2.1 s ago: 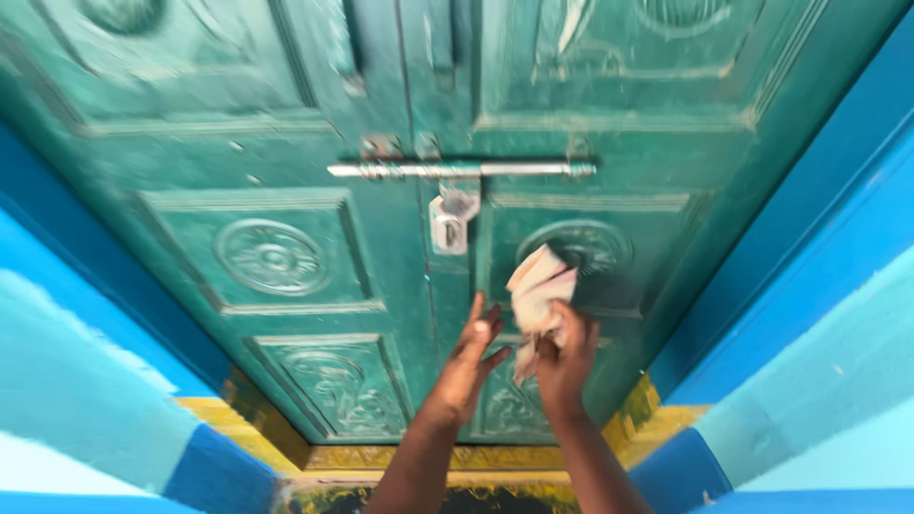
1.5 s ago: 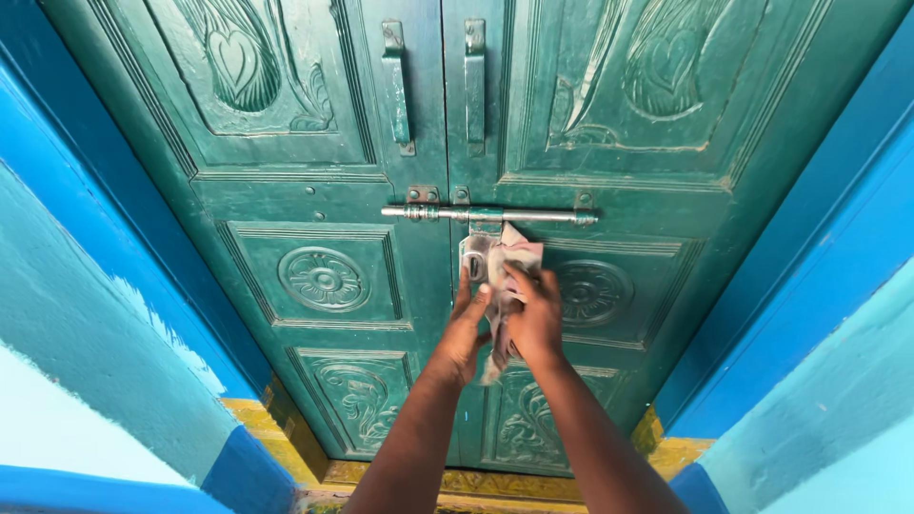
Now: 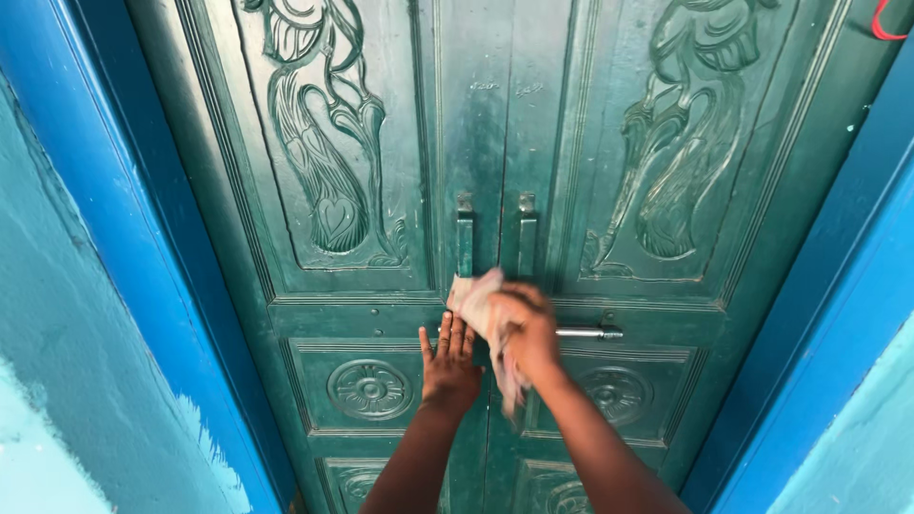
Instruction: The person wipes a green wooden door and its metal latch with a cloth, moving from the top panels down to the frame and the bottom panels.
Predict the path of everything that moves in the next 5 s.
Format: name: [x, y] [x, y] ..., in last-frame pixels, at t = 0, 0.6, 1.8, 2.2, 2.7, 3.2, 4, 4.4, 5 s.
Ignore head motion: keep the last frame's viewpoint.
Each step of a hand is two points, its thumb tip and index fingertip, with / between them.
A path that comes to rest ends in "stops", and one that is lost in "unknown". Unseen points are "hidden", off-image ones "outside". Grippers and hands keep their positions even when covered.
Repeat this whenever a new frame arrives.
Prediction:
pink and cream striped cloth: [483, 311] [495, 287] [573, 186] [561, 270] [566, 303] [649, 252] [584, 262] [594, 233] [389, 170]
left hand: [481, 368]/[469, 319] [466, 372]/[469, 320] [527, 288]/[523, 240] [533, 274]/[533, 216] [529, 268]/[533, 214] [534, 271]/[532, 212] [530, 268]/[529, 213] [563, 243]/[543, 203] [401, 155]/[365, 139]
right hand: [510, 321]/[493, 291] [490, 319]/[483, 284] [579, 255]/[569, 208] [573, 305]/[559, 277] [582, 325]/[565, 296] [641, 288]/[640, 255] [595, 308]/[590, 271] [594, 274]/[604, 243] [486, 240]/[494, 195]

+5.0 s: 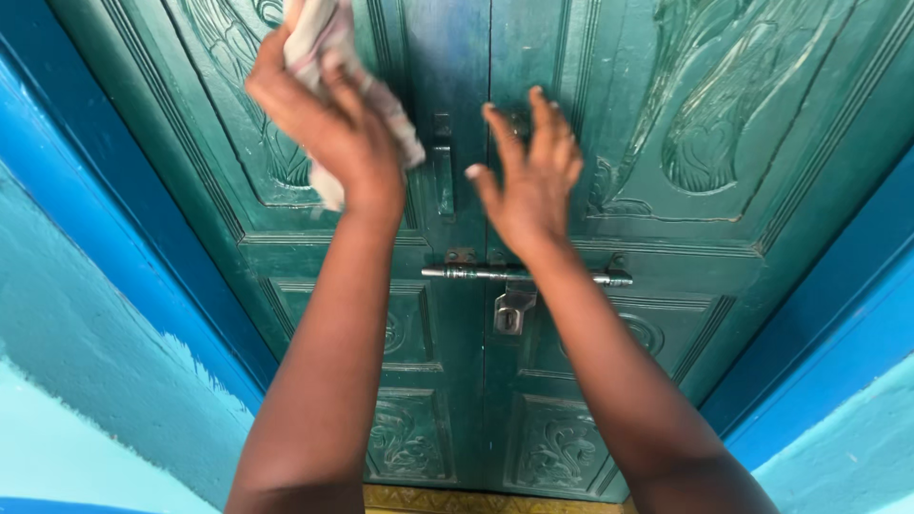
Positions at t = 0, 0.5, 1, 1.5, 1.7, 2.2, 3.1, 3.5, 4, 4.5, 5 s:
pink and cream striped cloth: [340, 89] [347, 213] [350, 155] [314, 161] [289, 174] [328, 209] [300, 215] [295, 236] [349, 296] [404, 401] [478, 475]
left hand: [355, 67]/[303, 43] [414, 214]/[413, 171] [393, 147]/[403, 112] [345, 137]/[342, 100] [278, 157]/[264, 123] [338, 192]/[330, 159] [331, 208]/[330, 183] [299, 228]/[294, 192] [335, 300]/[318, 268] [402, 425]/[388, 398] [517, 505]/[476, 473]
right hand: [471, 182]/[482, 125] [446, 200]/[460, 153] [452, 201]/[466, 159] [471, 203]/[469, 161] [472, 203]/[468, 161] [452, 197]/[463, 158] [409, 201]/[401, 165] [410, 209]/[404, 175] [389, 303]/[393, 260] [415, 414]/[423, 380] [493, 479]/[473, 472]

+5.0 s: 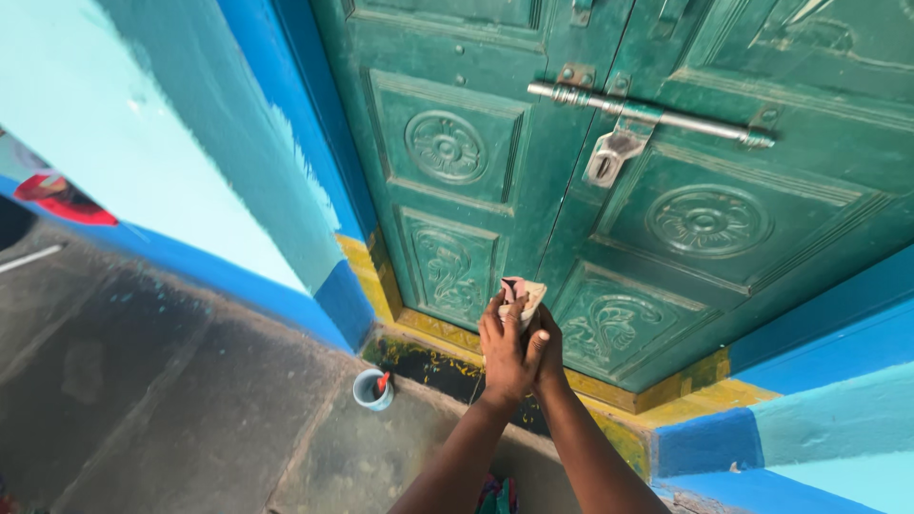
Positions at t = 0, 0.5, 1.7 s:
pink and cream striped cloth: [520, 300] [486, 339] [265, 465]
left hand: [547, 333]/[520, 296] [495, 366]/[468, 335] [289, 472]/[262, 436]
right hand: [531, 309]/[514, 298] [502, 339]/[497, 329] [362, 404]/[361, 393]

